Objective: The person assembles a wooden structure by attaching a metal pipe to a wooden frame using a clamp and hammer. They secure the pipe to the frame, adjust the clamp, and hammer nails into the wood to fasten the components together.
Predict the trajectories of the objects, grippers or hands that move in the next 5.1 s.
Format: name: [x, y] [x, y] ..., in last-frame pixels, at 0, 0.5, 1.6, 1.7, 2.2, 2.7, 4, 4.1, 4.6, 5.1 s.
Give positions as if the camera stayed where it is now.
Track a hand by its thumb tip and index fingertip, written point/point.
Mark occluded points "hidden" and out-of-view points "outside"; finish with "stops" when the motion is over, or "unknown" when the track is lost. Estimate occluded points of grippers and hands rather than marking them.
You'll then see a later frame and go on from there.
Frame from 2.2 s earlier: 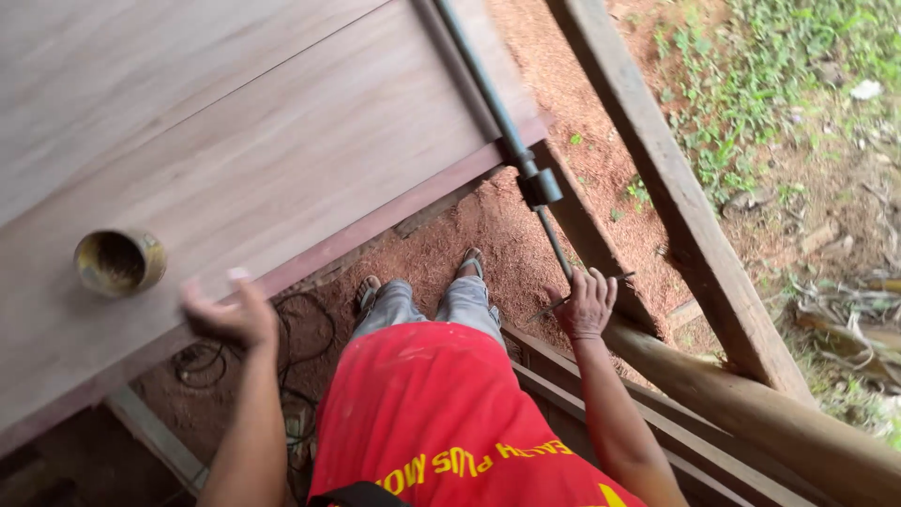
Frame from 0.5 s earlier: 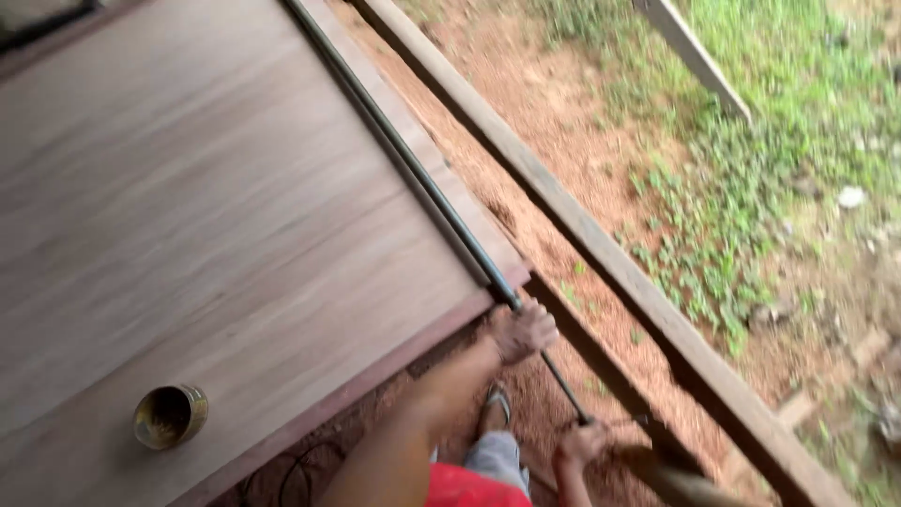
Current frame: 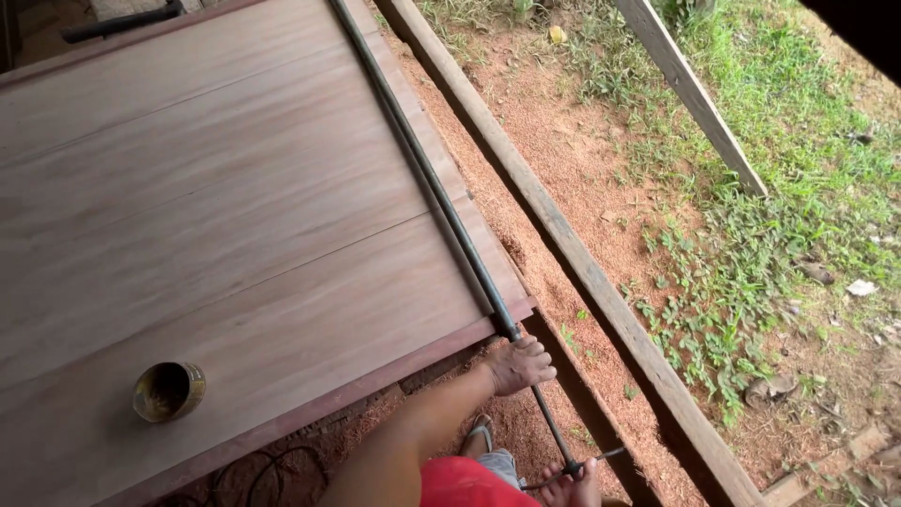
metal pipe clamp: [450, 214] [444, 233] stops
tin can of nails: [169, 392] [169, 392] [169, 392] [169, 392] [167, 385] [182, 333] stops
left hand: [538, 374]/[548, 375] [404, 453]/[400, 436] outside outside outside outside outside [14, 484]/[30, 501] outside outside
right hand: [596, 458]/[567, 463] [602, 365]/[624, 351] [268, 425]/[269, 388] [250, 406]/[247, 372] [192, 405]/[202, 384] [150, 483]/[156, 460] outside/[161, 492] outside outside outside

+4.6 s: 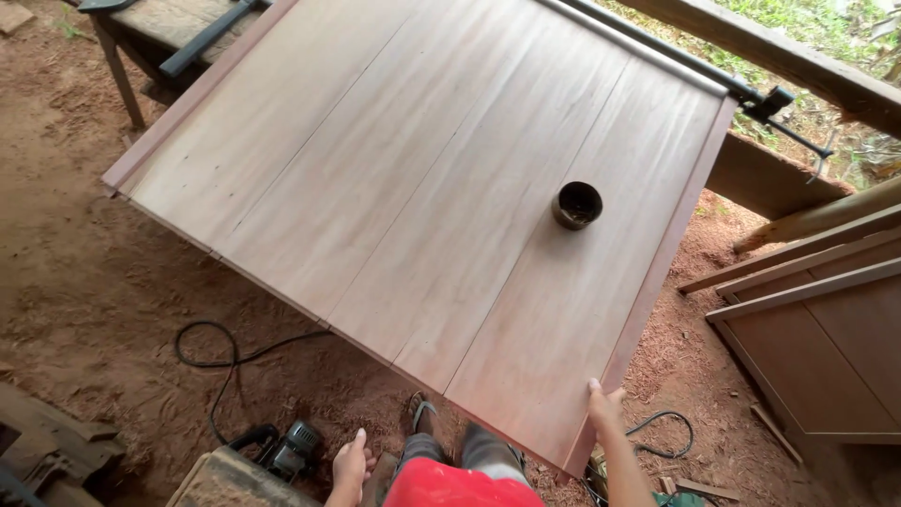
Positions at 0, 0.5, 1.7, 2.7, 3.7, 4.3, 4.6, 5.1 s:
claw hammer: [208, 37] [208, 37] [208, 37] [226, 72] [249, 345] [295, 455] [290, 485] outside
left hand: [364, 423]/[371, 440] [377, 448]/[382, 442] [151, 281]/[157, 285] [135, 181]/[161, 199] [173, 176]/[155, 153] [224, 259]/[255, 220] [229, 261]/[257, 222] [424, 337]/[451, 305]
right hand: [591, 378]/[611, 385] [601, 389]/[634, 402] [324, 234]/[343, 212] [212, 76]/[236, 47] [234, 357]/[234, 365] [284, 455]/[274, 464] [297, 473]/[287, 476] [397, 490]/[398, 491]

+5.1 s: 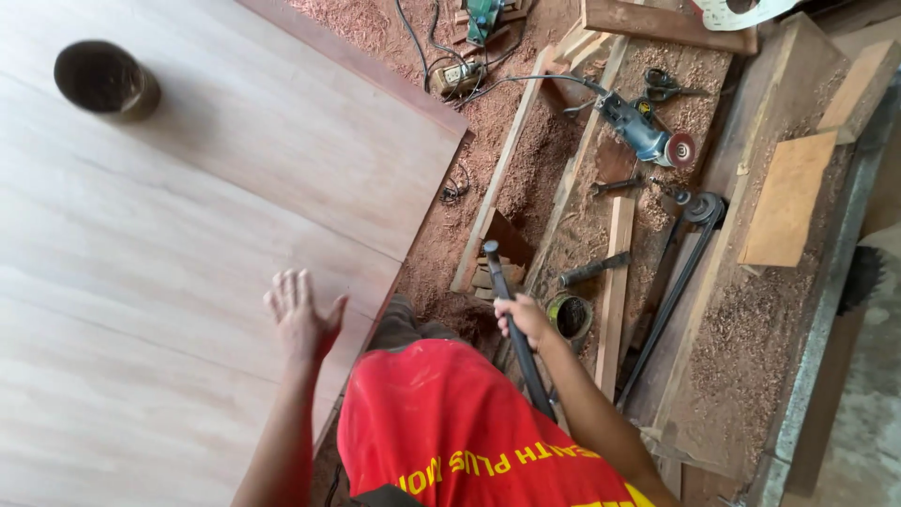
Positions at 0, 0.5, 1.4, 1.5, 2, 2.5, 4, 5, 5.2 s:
claw hammer: [514, 324] [454, 222] [517, 125] [520, 138] [540, 160] [529, 203] outside outside outside
left hand: [347, 298]/[302, 270] [408, 259]/[386, 220] [413, 73]/[360, 69] [416, 64]/[346, 63] [406, 88]/[340, 86] [408, 85]/[358, 92] [398, 65]/[329, 69] outside outside
right hand: [494, 302]/[495, 300] [445, 188]/[447, 198] [512, 143]/[492, 131] [513, 150]/[494, 136] [519, 163]/[522, 159] [518, 212]/[521, 210] outside outside outside

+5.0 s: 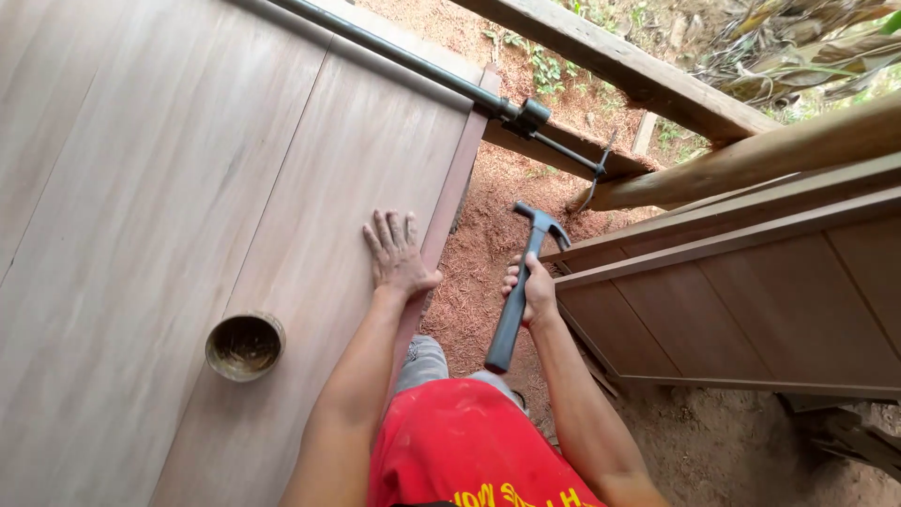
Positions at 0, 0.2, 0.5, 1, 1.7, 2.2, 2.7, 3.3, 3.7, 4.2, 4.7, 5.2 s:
claw hammer: [522, 282] [483, 254] [490, 243] [492, 232] [483, 221] [564, 232] [414, 253] [402, 252] [400, 251] [402, 251] [398, 267] [402, 268]
small nail: hidden hidden hidden hidden hidden hidden hidden hidden [234, 348] [280, 334] [311, 322] [344, 305]
left hand: [439, 277]/[405, 214] [439, 271]/[406, 213] [440, 270]/[407, 213] [438, 271]/[409, 217] [445, 256]/[406, 198] [439, 267]/[413, 237] [258, 369]/[245, 364] [270, 344]/[252, 343] [241, 361]/[236, 357] [271, 338]/[270, 339] [303, 318]/[309, 319] [343, 314]/[341, 298]
right hand: [527, 252]/[514, 262] [497, 220]/[489, 232] [495, 210]/[485, 221] [497, 196]/[494, 206] [494, 186]/[493, 196] [561, 252]/[556, 221] [429, 271]/[413, 246] [444, 271]/[426, 238] [444, 268]/[428, 235] [441, 261]/[428, 236] [451, 294]/[446, 262] [466, 294]/[467, 272]

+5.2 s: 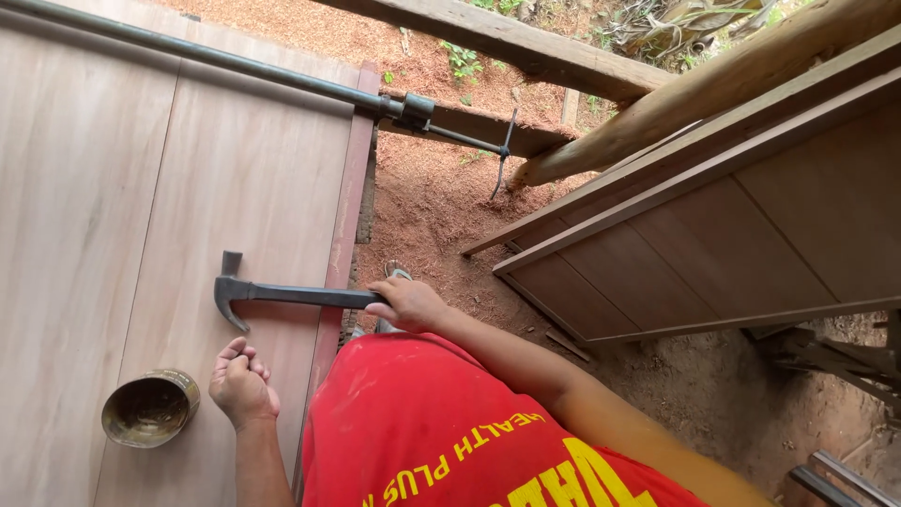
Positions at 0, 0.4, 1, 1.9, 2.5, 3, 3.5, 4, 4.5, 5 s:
metal pipe clamp: [282, 76] [282, 76] [342, 70] [333, 58] [309, 86] [382, 74] [327, 99] [306, 118] [305, 98] [282, 87]
claw hammer: [303, 296] [326, 303] stops
left hand: [246, 356]/[241, 340] [337, 295]/[335, 290] [504, 187]/[501, 216] [583, 123]/[559, 124] [511, 136]/[512, 141] [558, 155]/[538, 166] [571, 168]/[557, 178] [526, 121]/[525, 125] [563, 150]/[556, 161] [325, 333]/[309, 337]
right hand: [374, 311]/[374, 287] [511, 212]/[517, 204] [502, 127]/[504, 132] [492, 174]/[487, 183] [510, 175]/[511, 181] [499, 180]/[517, 143] [475, 154]/[490, 160] [497, 177]/[505, 176] [496, 223]/[488, 220] [384, 308]/[382, 299]

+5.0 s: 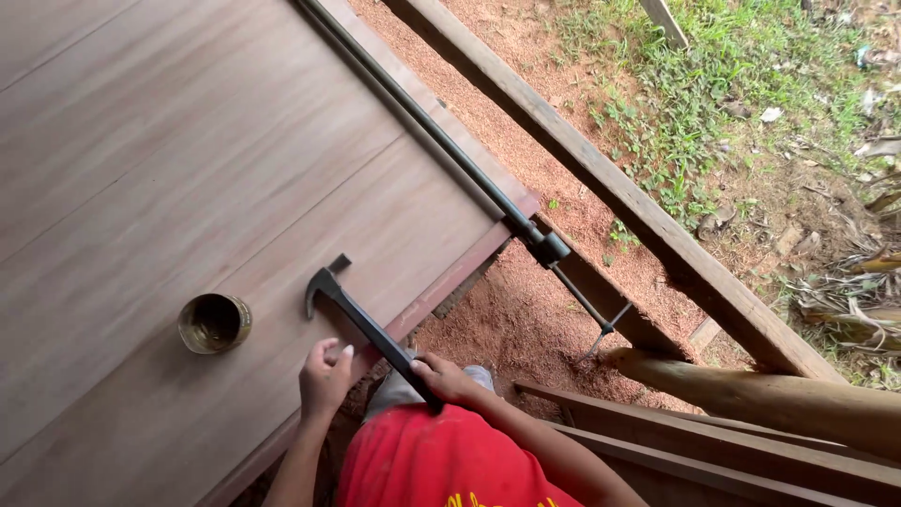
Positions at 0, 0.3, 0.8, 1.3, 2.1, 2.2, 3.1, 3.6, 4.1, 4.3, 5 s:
claw hammer: [372, 332] [361, 318] [373, 310] [439, 298] [459, 151] [456, 150] [476, 292] [498, 277] [572, 300] [570, 280] [573, 271]
small nail: hidden [306, 371] [305, 329] hidden hidden hidden [364, 269] [459, 175] [513, 187] [523, 187] [527, 190]
left hand: [355, 350]/[342, 344] [315, 376]/[310, 359] [307, 327]/[303, 321] [365, 311]/[370, 306] [386, 327]/[388, 314] [385, 327]/[387, 315] [369, 268]/[365, 265] [458, 179]/[459, 177] [515, 186]/[515, 190] [524, 185]/[524, 191] [527, 190]/[526, 192]
right hand: [413, 367]/[417, 359] [402, 363]/[411, 346] [421, 364]/[436, 354] [454, 347]/[467, 330] [463, 179]/[478, 180] [461, 181]/[478, 179] [488, 329]/[496, 299] [498, 328]/[505, 322] [550, 348]/[554, 350] [546, 332]/[548, 331] [550, 320]/[552, 323]

